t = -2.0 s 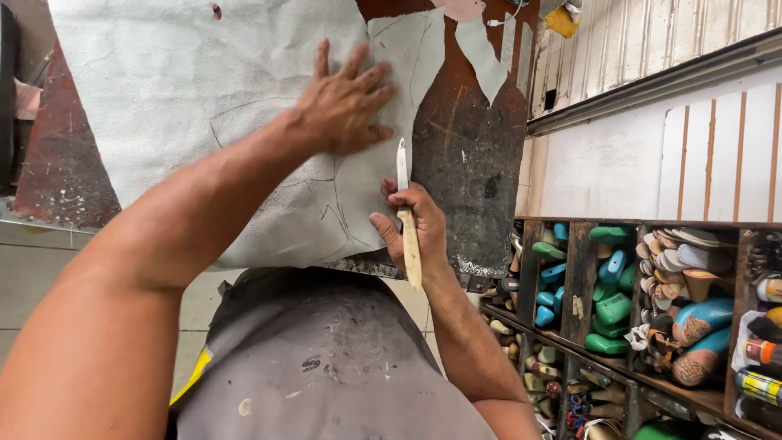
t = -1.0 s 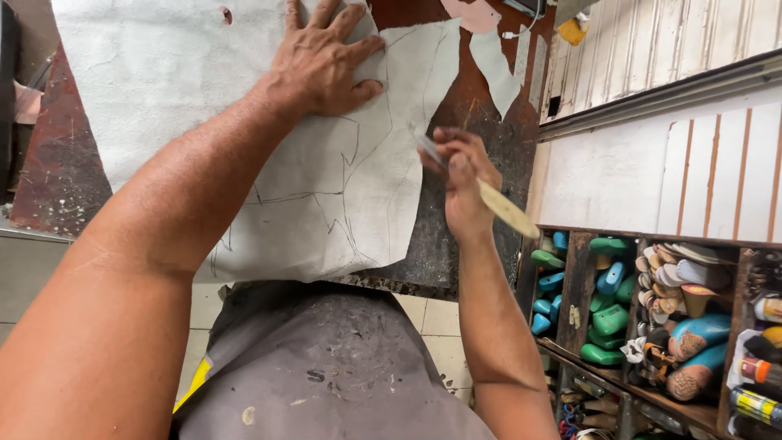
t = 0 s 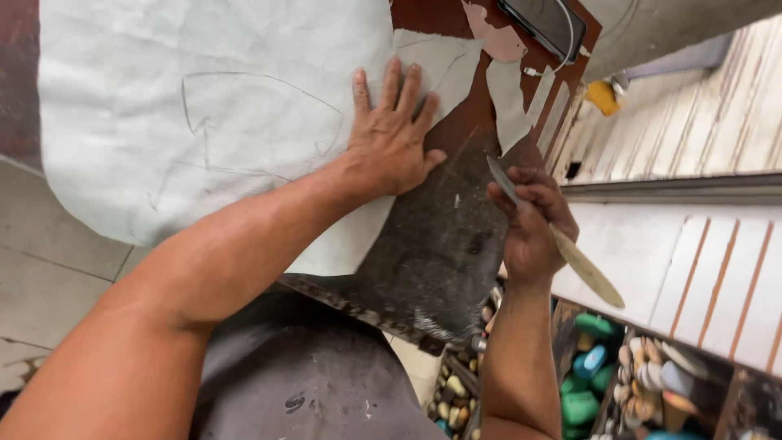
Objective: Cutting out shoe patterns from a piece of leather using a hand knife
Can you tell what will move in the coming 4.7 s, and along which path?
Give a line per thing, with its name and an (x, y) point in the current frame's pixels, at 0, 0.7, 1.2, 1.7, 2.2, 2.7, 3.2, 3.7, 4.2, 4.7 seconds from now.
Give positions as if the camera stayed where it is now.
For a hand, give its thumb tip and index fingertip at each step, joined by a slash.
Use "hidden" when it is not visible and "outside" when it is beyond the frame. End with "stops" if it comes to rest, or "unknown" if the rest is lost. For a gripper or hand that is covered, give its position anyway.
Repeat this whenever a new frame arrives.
knife with cream handle: (556, 236) (555, 256) (497, 138) (445, 135) (442, 137) (440, 136) (444, 154) (445, 154) (480, 158) (457, 89)
large pale leather sheet: (232, 122) (279, 245) (381, 216) (378, 188) stops
left hand: (446, 157)/(436, 97) (383, 258)/(374, 233) (400, 197)/(348, 159) (398, 199)/(350, 162) (398, 200)/(353, 165) (366, 165)/(345, 149) (370, 156)/(360, 145) (374, 155)/(360, 149) (373, 155)/(362, 146) (389, 164)/(324, 123)
right hand: (521, 205)/(518, 196) (506, 238)/(505, 235) (454, 155)/(447, 155) (403, 151)/(402, 156) (401, 151)/(402, 159) (399, 150)/(409, 154) (401, 154)/(411, 157) (412, 154)/(417, 159) (447, 157)/(453, 164) (448, 121)/(444, 125)

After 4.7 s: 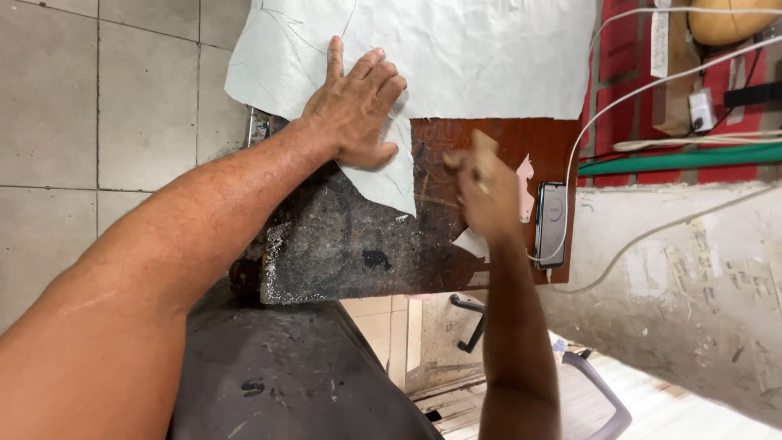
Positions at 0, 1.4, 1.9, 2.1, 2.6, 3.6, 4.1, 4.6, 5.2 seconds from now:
knife with cream handle: (484, 161) (484, 76) (534, 228) (448, 252) (420, 238) (390, 281) (419, 227) (495, 259) (406, 327)
large pale leather sheet: (422, 61) (422, 61) (422, 61) (422, 61) (422, 61) (422, 61) (422, 61) outside outside
left hand: (397, 148)/(403, 80) (400, 173)/(404, 85) (391, 173)/(402, 109) (392, 164)/(393, 147) (389, 186)/(396, 165) (392, 189)/(411, 166) (381, 189)/(400, 169) (357, 167)/(389, 168) (308, 50)/(327, 33)
right hand: (457, 172)/(453, 172) (492, 112)/(486, 104) (541, 219)/(503, 195) (419, 216)/(427, 220) (412, 209)/(411, 204) (395, 257)/(390, 257) (414, 236)/(419, 228) (486, 278)/(490, 268) (393, 276)/(368, 278)

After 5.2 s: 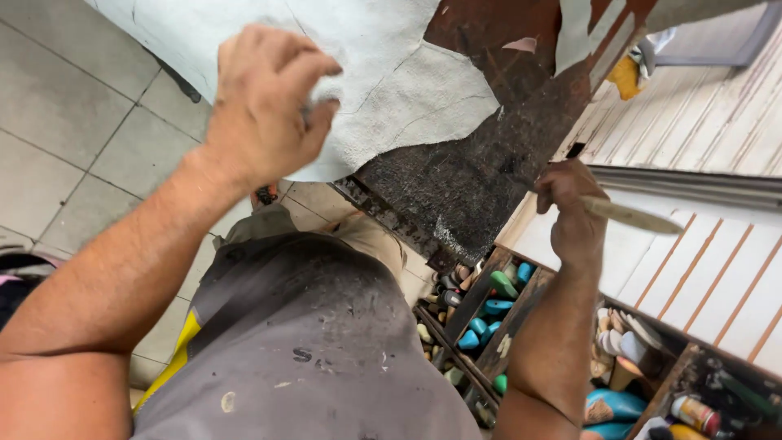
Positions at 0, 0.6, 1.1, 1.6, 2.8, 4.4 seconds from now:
knife with cream handle: (607, 209) (605, 130) (491, 80) (438, 35) (483, 63) (626, 5)
large pale leather sheet: (330, 67) (388, 71) outside stops
left hand: (332, 101)/(333, 72) (371, 139)/(357, 139) (373, 137)/(365, 129) (413, 121)/(355, 116) (407, 116)/(342, 118) unknown
right hand: (560, 181)/(537, 194) (529, 156)/(519, 155) (434, 125)/(424, 129) (405, 97)/(400, 101) (435, 99)/(447, 95) (558, 53)/(570, 62)

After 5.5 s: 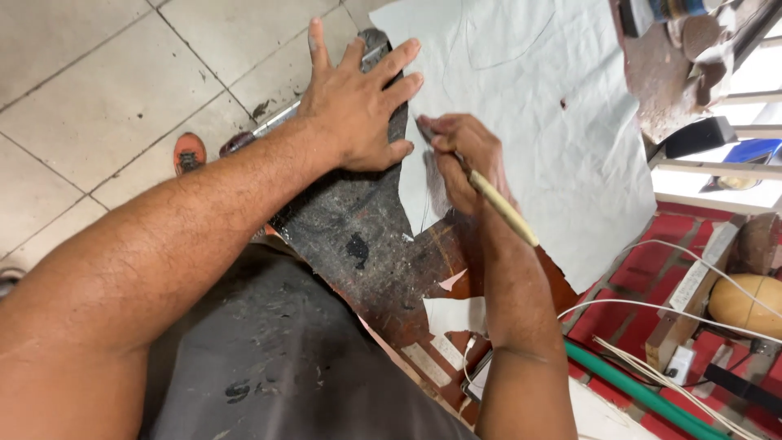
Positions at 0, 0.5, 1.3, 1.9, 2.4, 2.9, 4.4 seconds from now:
knife with cream handle: (479, 182) (521, 151) (520, 169) (501, 213) (442, 268) (334, 368) (414, 197)
large pale leather sheet: (532, 122) (532, 122) (532, 122) (515, 119) (466, 119) hidden (460, 96)
small pale leather offcut: hidden (416, 137) (195, 26) outside hidden hidden hidden
left hand: (414, 150)/(417, 76) (416, 202)/(402, 188) (177, 11)/outside (491, 61)/(489, 78) (482, 137)/(517, 144) unknown
right hand: (435, 140)/(435, 148) (492, 117)/(496, 116) (490, 181)/(495, 176) (458, 227)/(470, 238) (483, 321)/(461, 326) (383, 331)/(366, 295) (435, 219)/(440, 215)

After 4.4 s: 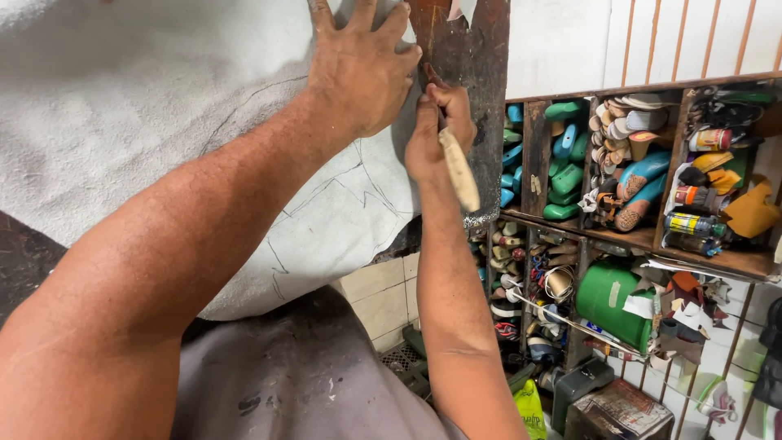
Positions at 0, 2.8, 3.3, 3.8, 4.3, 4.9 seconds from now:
knife with cream handle: (448, 143) (487, 217) (465, 249) (537, 227) (493, 74) (551, 112)
large pale leather sheet: (208, 122) (208, 122) (208, 122) (229, 145) (199, 128) (184, 95)
long pale leather strip: hidden hidden hidden hidden (478, 114) (482, 93)
right hand: (428, 96)/(429, 100) (444, 195)/(446, 203) (442, 211)/(443, 214) (485, 218)/(485, 232) (489, 111)/(497, 117) (515, 63)/(484, 70)

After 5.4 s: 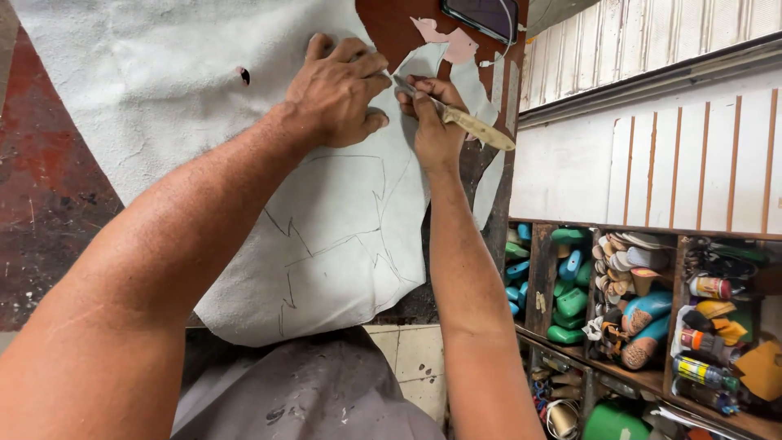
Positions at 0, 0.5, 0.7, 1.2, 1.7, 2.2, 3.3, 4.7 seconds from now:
knife with cream handle: (455, 116) (445, 127) (438, 140) (442, 164) (447, 192) (450, 204) (427, 221) (422, 290)
left hand: (385, 116)/(381, 86) (393, 99)/(399, 62) (395, 100)/(401, 61) (398, 95)/(403, 60) (397, 93)/(401, 59) (396, 94)/(399, 57) (404, 156)/(415, 134) (405, 159)/(403, 155)
right hand: (421, 91)/(417, 87) (416, 98)/(413, 101) (414, 110)/(415, 118) (418, 132)/(420, 136) (424, 157)/(426, 163) (423, 173)/(426, 180) (411, 188)/(410, 195) (398, 248)/(397, 259)

